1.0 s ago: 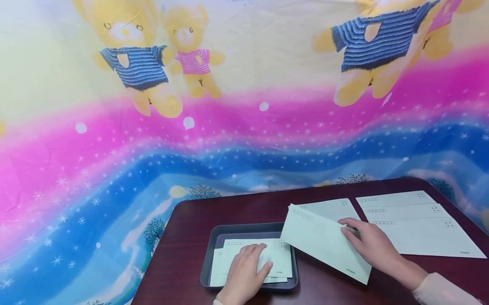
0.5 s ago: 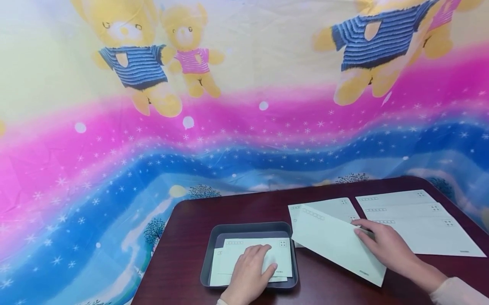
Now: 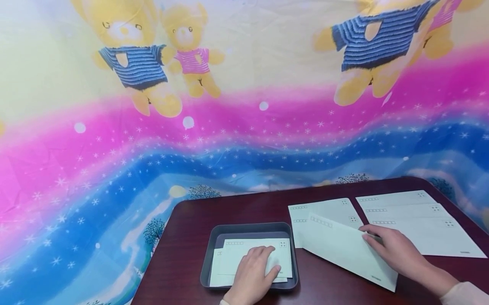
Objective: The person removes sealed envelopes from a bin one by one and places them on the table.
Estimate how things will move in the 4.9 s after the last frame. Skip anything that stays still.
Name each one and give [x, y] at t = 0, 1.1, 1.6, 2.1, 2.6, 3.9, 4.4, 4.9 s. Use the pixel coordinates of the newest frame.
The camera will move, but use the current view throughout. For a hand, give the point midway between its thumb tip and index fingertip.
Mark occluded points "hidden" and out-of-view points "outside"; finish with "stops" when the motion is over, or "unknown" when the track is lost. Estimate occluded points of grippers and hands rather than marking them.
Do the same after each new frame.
pale green envelope: [352, 250] [345, 251] [341, 247] [340, 247] stops
left hand: [279, 258] [284, 257] [287, 254] [288, 251] [289, 251] [285, 251] [280, 252] [274, 252]
right hand: [364, 234] [353, 233] [347, 230] [344, 229] [341, 230] [332, 230] [321, 234] [310, 237]

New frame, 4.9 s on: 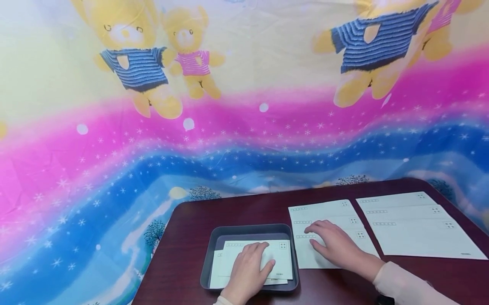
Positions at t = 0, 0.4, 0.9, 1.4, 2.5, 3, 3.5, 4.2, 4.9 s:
left hand: [274, 253] [270, 252] [263, 250] [259, 250] [242, 253] [236, 253] [231, 252] [229, 253] [228, 249]
right hand: [310, 238] [302, 243] [292, 249] [284, 252] [272, 255] [269, 256] [266, 257] [264, 248] [263, 238]

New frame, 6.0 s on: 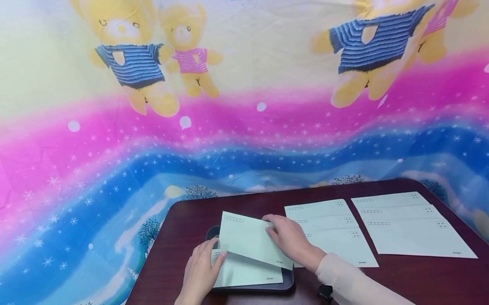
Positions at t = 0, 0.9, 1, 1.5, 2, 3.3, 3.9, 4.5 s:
pale green envelope: [256, 240] [269, 235] [272, 235] [286, 237] [297, 240] [322, 244] [341, 246] [355, 250]
left hand: [224, 246] [231, 245] [232, 246] [238, 247] [248, 251] [265, 254] [272, 256] [279, 258]
right hand: [266, 226] [283, 221] [285, 221] [298, 224] [309, 226] [335, 230] [354, 228] [366, 234]

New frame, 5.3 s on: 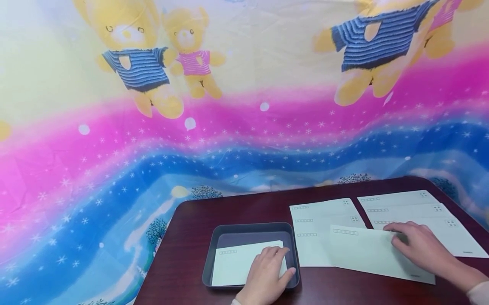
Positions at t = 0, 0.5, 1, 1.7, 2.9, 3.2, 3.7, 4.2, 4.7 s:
pale green envelope: [380, 252] [387, 252] [402, 254] [419, 255] [431, 249] stops
left hand: [295, 261] [304, 263] [315, 267] [321, 271] [333, 276] [336, 276] [336, 278] [335, 276] [329, 269]
right hand: [391, 233] [397, 233] [409, 235] [425, 235] [442, 230] [443, 229] [443, 231] [428, 228] [407, 225]

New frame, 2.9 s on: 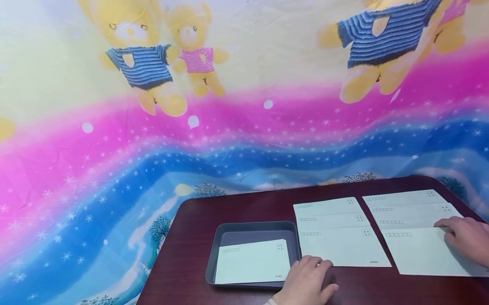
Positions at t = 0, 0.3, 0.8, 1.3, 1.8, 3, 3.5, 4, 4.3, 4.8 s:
left hand: [338, 277] [341, 276] [341, 278] [340, 276] [334, 270] [314, 258] [306, 257] [299, 257] [294, 257] [287, 257]
right hand: [450, 231] [452, 229] [451, 232] [435, 228] [414, 226] [377, 234] [367, 237] [358, 243] [353, 246] [346, 251]

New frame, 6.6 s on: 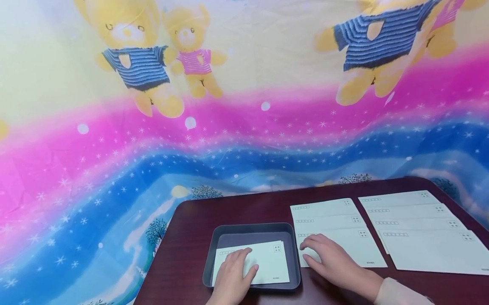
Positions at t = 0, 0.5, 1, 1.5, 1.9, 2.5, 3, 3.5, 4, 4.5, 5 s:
pale green envelope: [251, 263] [251, 263] [251, 263] [251, 263] [251, 263] [251, 263] [252, 261] [254, 262] [254, 256] [252, 252] [250, 248]
left hand: [256, 258] [249, 260] [245, 258] [241, 260] [239, 260] [239, 259] [239, 258] [239, 260] [237, 259] [235, 257] [233, 253]
right hand: [305, 255] [291, 256] [280, 258] [269, 258] [265, 262] [265, 262] [265, 258] [267, 247] [267, 242] [264, 237] [263, 233]

